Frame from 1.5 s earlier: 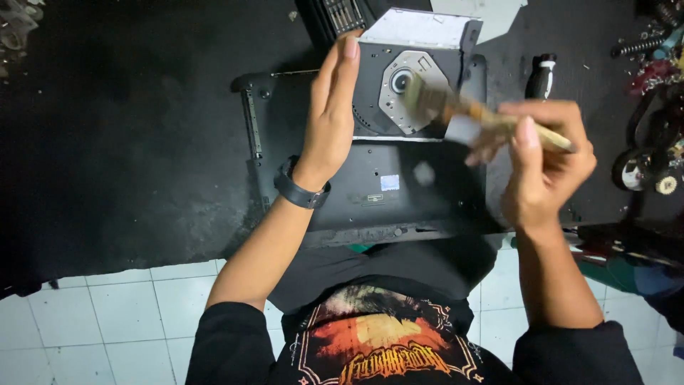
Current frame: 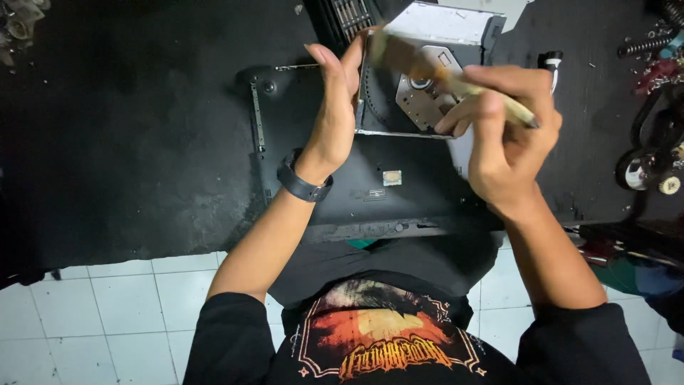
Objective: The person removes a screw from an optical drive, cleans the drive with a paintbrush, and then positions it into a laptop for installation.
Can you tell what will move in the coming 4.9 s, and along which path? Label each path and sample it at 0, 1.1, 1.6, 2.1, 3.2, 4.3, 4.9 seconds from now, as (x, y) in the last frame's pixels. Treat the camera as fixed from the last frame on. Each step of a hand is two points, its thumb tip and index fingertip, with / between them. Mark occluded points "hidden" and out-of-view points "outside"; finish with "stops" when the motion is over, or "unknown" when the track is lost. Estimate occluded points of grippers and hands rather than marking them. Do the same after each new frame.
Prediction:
slim optical drive: (425, 79) (424, 76) (425, 74) (416, 68) (417, 75) (409, 75) (430, 96)
wooden paintbrush: (449, 79) (441, 97) (450, 116) (501, 96) (533, 71) (453, 66) (581, 29)
left hand: (318, 61)/(380, 18) (315, 59)/(394, 26) (312, 58)/(395, 27) (353, 38)/(378, 27) (354, 39)/(383, 30) (385, 53)/(385, 38) (413, 77)/(403, 46)
right hand: (489, 95)/(477, 76) (481, 99)/(464, 90) (481, 100)/(463, 107) (552, 104)/(524, 94) (573, 96)/(559, 90) (448, 100)/(456, 92) (670, 22)/(626, 15)

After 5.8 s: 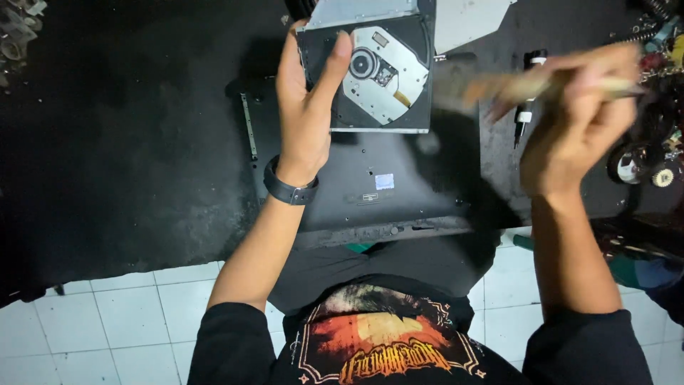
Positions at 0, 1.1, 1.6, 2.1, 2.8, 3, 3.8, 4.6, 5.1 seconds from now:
slim optical drive: (370, 66) (368, 24) (394, 39) (413, 68) (408, 61) (411, 67) (420, 76) (421, 81) (418, 76)
wooden paintbrush: (534, 86) (409, 144) (424, 122) (437, 103) (508, 69) (439, 114) (446, 114) (442, 106) (477, 79)
left hand: (342, 45)/(337, 22) (265, 35)/outside (300, 60)/(352, 4) (298, 56)/(386, 29) (306, 54)/(358, 12) (316, 56)/(365, 21) (313, 57)/(374, 23) (314, 58)/(377, 27) (311, 56)/(381, 23)
right hand: (583, 72)/(567, 77) (456, 162)/(435, 152) (444, 112)/(441, 108) (459, 90)/(459, 98) (543, 78)/(543, 77) (476, 113)/(466, 106) (482, 109)/(470, 108) (493, 100)/(482, 100) (501, 109)/(511, 97)

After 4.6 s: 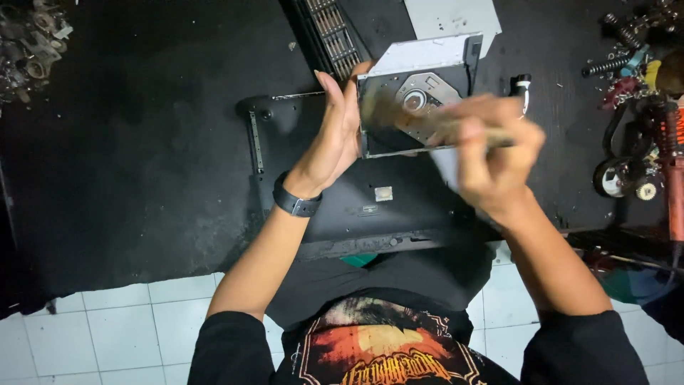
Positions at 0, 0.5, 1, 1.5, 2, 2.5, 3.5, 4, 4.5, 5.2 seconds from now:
slim optical drive: (417, 101) (414, 96) (413, 91) (401, 80) (419, 98) (406, 85) (401, 91) (401, 87) (405, 89) (387, 91)
wooden paintbrush: (436, 122) (467, 97) (426, 107) (490, 97) (437, 109) (412, 138) (462, 87) (398, 138) (405, 130) (544, 94)
left hand: (321, 79)/(377, 53) (319, 77)/(380, 49) (320, 79)/(368, 47) (328, 74)/(348, 41) (307, 80)/(378, 51) (293, 76)/(369, 44) (322, 86)/(324, 57) (293, 81)/(353, 45) (296, 78)/(374, 51) (362, 77)/(358, 42)
right hand: (482, 116)/(472, 116) (488, 124)/(497, 113) (460, 132)/(453, 111) (516, 114)/(539, 120) (464, 127)/(454, 106) (443, 142)/(435, 140) (481, 107)/(491, 99) (414, 148)/(412, 139) (422, 139)/(418, 128) (603, 77)/(574, 85)

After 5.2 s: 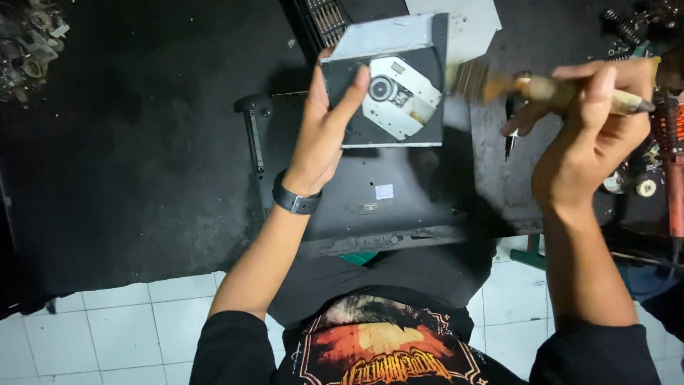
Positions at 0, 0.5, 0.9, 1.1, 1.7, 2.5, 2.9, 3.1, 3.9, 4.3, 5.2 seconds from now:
slim optical drive: (387, 88) (380, 96) (370, 88) (355, 76) (401, 130) (380, 110) (376, 103) (387, 113) (390, 128) (377, 99) (394, 67)
wooden paintbrush: (545, 90) (551, 71) (524, 117) (528, 151) (568, 56) (530, 151) (532, 167) (571, 110) (559, 137) (490, 200) (559, 97)
left hand: (361, 74)/(357, 39) (356, 75)/(353, 40) (341, 70)/(340, 42) (331, 60)/(338, 38) (374, 97)/(373, 61) (349, 80)/(346, 48) (346, 77)/(346, 46) (360, 86)/(355, 51) (368, 92)/(369, 61) (349, 73)/(350, 44) (379, 96)/(357, 44)
right hand: (605, 72)/(575, 81) (626, 78)/(576, 66) (583, 103)/(562, 112) (576, 126)/(557, 141) (640, 75)/(602, 49) (597, 156)/(592, 155) (600, 175)/(607, 170) (658, 135)/(613, 102) (626, 139)/(608, 122) (534, 188)/(522, 200) (529, 95)/(566, 115)

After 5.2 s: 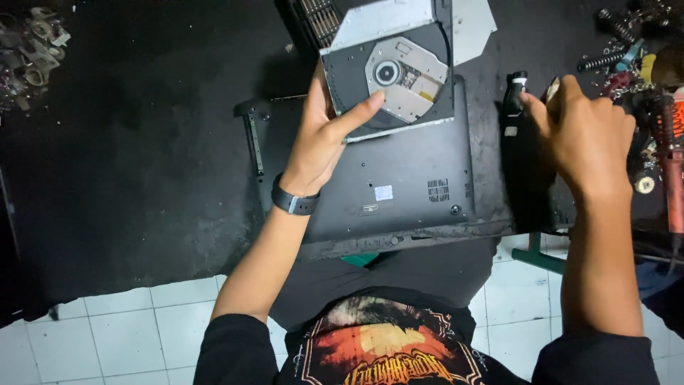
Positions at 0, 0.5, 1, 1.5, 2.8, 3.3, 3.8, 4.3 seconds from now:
slim optical drive: (390, 70) (335, 50) (331, 47) (324, 46) (322, 48) stops
wooden paintbrush: (554, 96) (535, 138) stops
silver metal cover plate: (468, 30) (468, 30) (445, 27) (450, 25) (508, 34) (532, 39) stops
left hand: (376, 98)/(353, 47) (325, 67)/(306, 37) (319, 64)/(298, 36) (310, 61)/(294, 34) (307, 59)/(295, 35) (310, 60)/(291, 33) (306, 59)/(285, 34) (304, 59)/(282, 33)
right hand: (525, 94)/(563, 113) (498, 40)/(510, 35) (439, 55)/outside (456, 26)/outside (585, 13)/(592, 11) (494, 66)/(521, 37) (419, 78)/(430, 71) (483, 59)/(523, 87)

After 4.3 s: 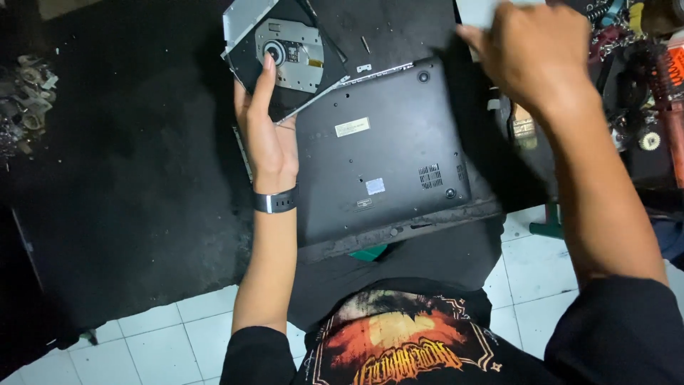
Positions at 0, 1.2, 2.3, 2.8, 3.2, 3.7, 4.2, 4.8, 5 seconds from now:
black and white screwdriver: (494, 98) (408, 13) (410, 17) (418, 3) (424, 18) (432, 36) (431, 38) (464, 59) (478, 105)
left hand: (270, 67)/(249, 44) (266, 64)/(249, 42) (265, 65)/(246, 44) (267, 65)/(250, 42) (265, 66)/(250, 46) (260, 67)/(244, 47) (260, 70)/(246, 51) (270, 67)/(247, 43) (291, 66)/(258, 35)
right hand: (457, 37)/(502, 60) (423, 2)/(420, 6) (423, 7)/(420, 13) (428, 0)/outside unknown

